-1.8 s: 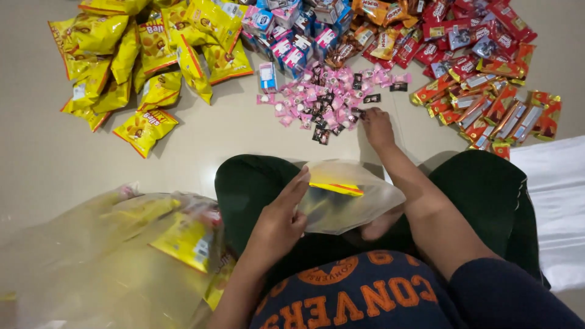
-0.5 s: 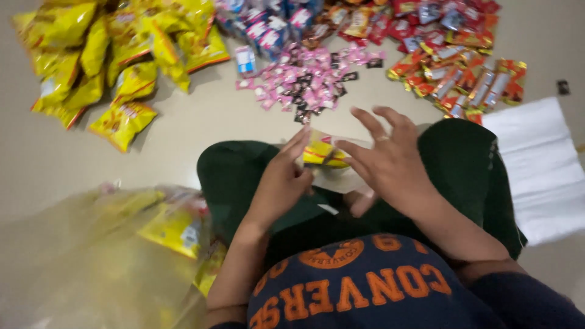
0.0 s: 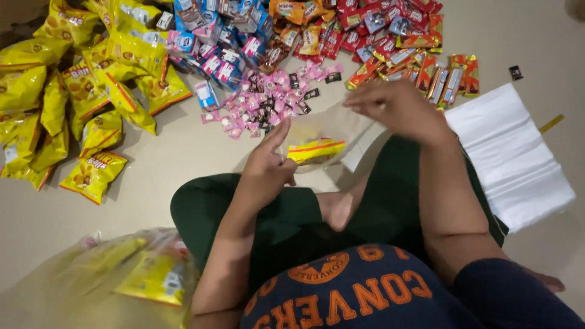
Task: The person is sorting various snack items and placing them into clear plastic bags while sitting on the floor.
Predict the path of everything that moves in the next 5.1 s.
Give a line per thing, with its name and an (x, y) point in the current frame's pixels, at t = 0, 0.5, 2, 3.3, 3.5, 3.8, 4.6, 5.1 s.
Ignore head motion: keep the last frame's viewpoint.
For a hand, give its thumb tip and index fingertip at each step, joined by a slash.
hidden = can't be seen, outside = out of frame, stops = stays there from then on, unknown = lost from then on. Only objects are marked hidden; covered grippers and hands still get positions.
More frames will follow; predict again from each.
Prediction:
clear plastic bag with yellow snack pack: (324, 142) (349, 148) (338, 147) (331, 152) (326, 146) (320, 144) (321, 153) (308, 111)
orange and gold wafer bar: hidden (398, 76) (325, 111) (296, 119) (286, 114) hidden hidden hidden
orange snack packet: (311, 39) (311, 39) (311, 39) (311, 39) (311, 39) (319, 33) (294, 151) hidden
left hand: (294, 164)/(287, 121) (325, 171)/(316, 124) (305, 167)/(299, 120) (300, 169)/(282, 119) (292, 156)/(275, 112) (284, 155)/(273, 111) (301, 188)/(278, 144) (300, 146)/(263, 112)
right hand: (354, 109)/(344, 104) (391, 103)/(398, 72) (378, 36)/(377, 18) (358, 64)/(356, 43) (317, 48)/(314, 37) (316, 60)/(305, 42) (353, 157)/(343, 133) (362, 130)/(359, 116)

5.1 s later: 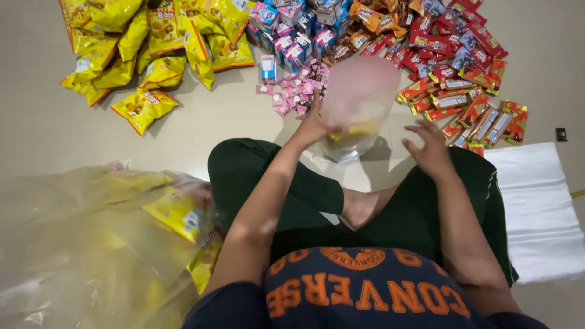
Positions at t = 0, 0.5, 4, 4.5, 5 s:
clear plastic bag with yellow snack pack: (356, 110) (318, 62) (143, 176) stops
empty clear plastic bag: hidden hidden hidden (537, 208) (526, 179)
left hand: (343, 136)/(318, 97) (290, 68)/(301, 76) (114, 216)/(43, 223) (278, 167)/(251, 140) (296, 179)/(285, 161)
right hand: (404, 140)/(405, 126) (401, 147)/(398, 142) (501, 206)/(507, 213) (568, 224)/(566, 223) (548, 187)/(548, 171)

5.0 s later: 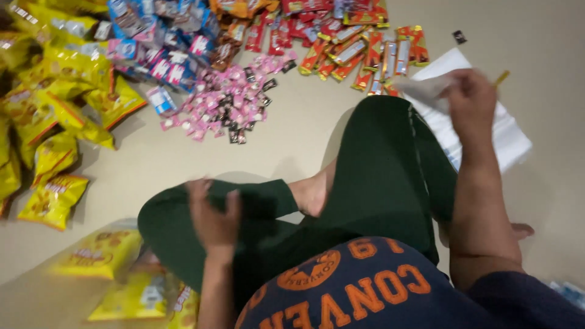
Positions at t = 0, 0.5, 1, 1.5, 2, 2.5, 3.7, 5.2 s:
empty clear plastic bag: (434, 93) (281, 190) (266, 185) (289, 165) (285, 136) (281, 147) (275, 148) (268, 146)
left hand: (232, 193)/(211, 182) (259, 163)/(258, 156) (187, 159)/(196, 156) (243, 166)/(234, 158) (227, 160)/(234, 157) (271, 164)/(260, 164) (262, 169)/(254, 160) (239, 153)/(239, 139)
right hand: (454, 92)/(447, 78) (319, 177)/(310, 164) (316, 155)/(310, 150) (321, 129)/(319, 118) (334, 89)/(346, 56) (258, 160)/(261, 154) (275, 158)/(265, 154) (189, 31)/outside

